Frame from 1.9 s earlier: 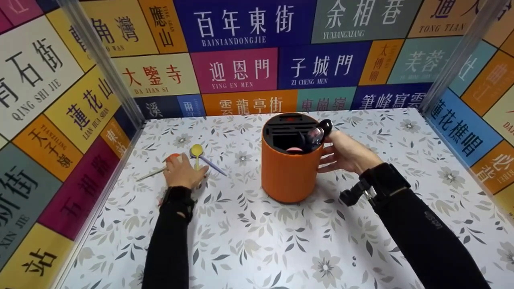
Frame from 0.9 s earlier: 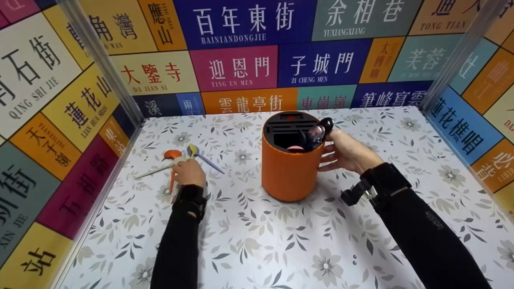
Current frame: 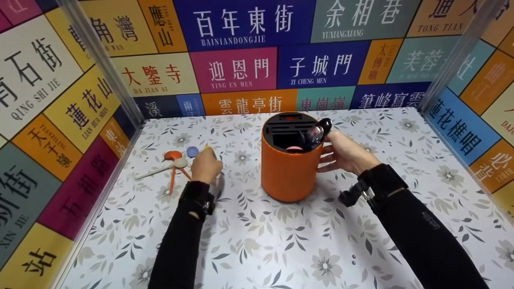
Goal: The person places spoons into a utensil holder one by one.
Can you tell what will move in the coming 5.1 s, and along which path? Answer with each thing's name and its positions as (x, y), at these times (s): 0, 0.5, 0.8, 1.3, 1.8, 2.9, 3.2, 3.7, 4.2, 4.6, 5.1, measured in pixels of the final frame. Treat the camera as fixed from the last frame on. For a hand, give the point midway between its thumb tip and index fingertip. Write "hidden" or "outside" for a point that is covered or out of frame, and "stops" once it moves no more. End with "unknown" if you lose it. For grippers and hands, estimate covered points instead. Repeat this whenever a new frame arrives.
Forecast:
dark green spoon: hidden (221, 145) (223, 142) (240, 171) (251, 156) (273, 124) (281, 133) hidden hidden hidden (277, 141)
yellow spoon: (206, 147) (206, 149) (206, 151) (206, 158) stops
left hand: (221, 158) (227, 147) (231, 141) (243, 134) (243, 117) (260, 89) (279, 98) (296, 103) (309, 93) (296, 82) (280, 89)

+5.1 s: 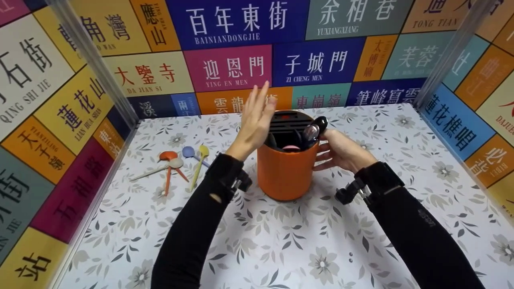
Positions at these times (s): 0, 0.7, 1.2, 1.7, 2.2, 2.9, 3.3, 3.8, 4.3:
yellow spoon: (198, 165) (198, 165) hidden hidden hidden hidden (178, 188) (179, 183) hidden
left hand: (275, 88) (237, 113) (218, 125) (219, 131) (217, 144) (220, 157) (217, 153) (217, 148) (221, 143)

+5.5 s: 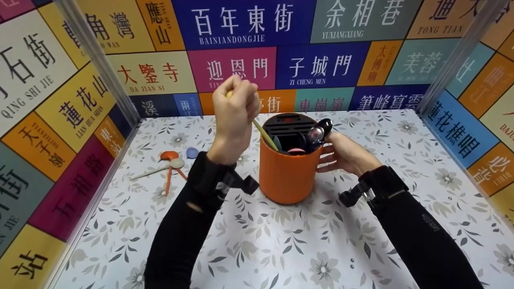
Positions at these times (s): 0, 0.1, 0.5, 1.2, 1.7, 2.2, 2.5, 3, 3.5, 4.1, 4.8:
yellow spoon: (259, 127) (258, 121) (263, 125) (264, 114) (273, 117) (297, 142) stops
light gray spoon: (159, 169) (159, 169) (159, 169) (159, 169) (159, 169) (159, 169) (159, 169) (159, 169) (159, 169) (159, 169) (148, 178)
left hand: (251, 89) (252, 85) (259, 92) (282, 108) (294, 106) (282, 89) (280, 96) (245, 104) (213, 118) (194, 144) (189, 159)

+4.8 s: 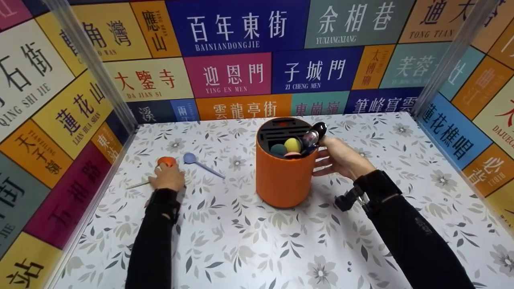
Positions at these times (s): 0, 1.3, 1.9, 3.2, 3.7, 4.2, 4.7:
light gray spoon: (142, 184) hidden (201, 156) (244, 175) (247, 143) (251, 126) (263, 135)
left hand: (186, 164) (193, 167) (212, 156) (247, 141) (244, 109) (238, 90) (262, 102)

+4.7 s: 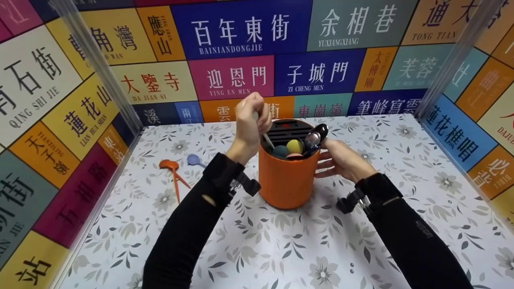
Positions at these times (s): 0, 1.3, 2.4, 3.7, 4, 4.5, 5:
light gray spoon: (265, 136) (282, 142) stops
lavender blue spoon: (198, 162) (198, 162) (198, 162) (212, 171) (189, 155) hidden hidden
left hand: (264, 104) (282, 102) (225, 121) (207, 152) (205, 154) (215, 155) (226, 162)

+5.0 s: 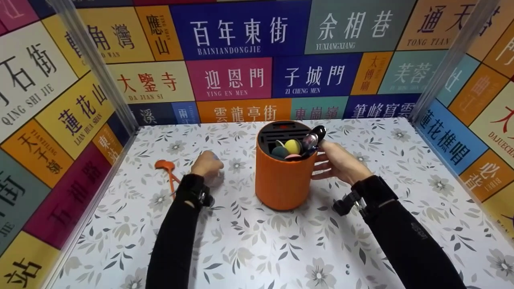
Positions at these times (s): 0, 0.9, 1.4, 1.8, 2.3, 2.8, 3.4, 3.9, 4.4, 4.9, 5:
lavender blue spoon: hidden (223, 166) (235, 164) (241, 156) (242, 126) (257, 126) (265, 117) (276, 120) (274, 134) (273, 145) (273, 145)
left hand: (223, 163) (246, 150) (252, 143) (255, 127) (242, 91) (262, 92) (285, 107) (294, 116) (293, 120) (269, 109) (263, 108)

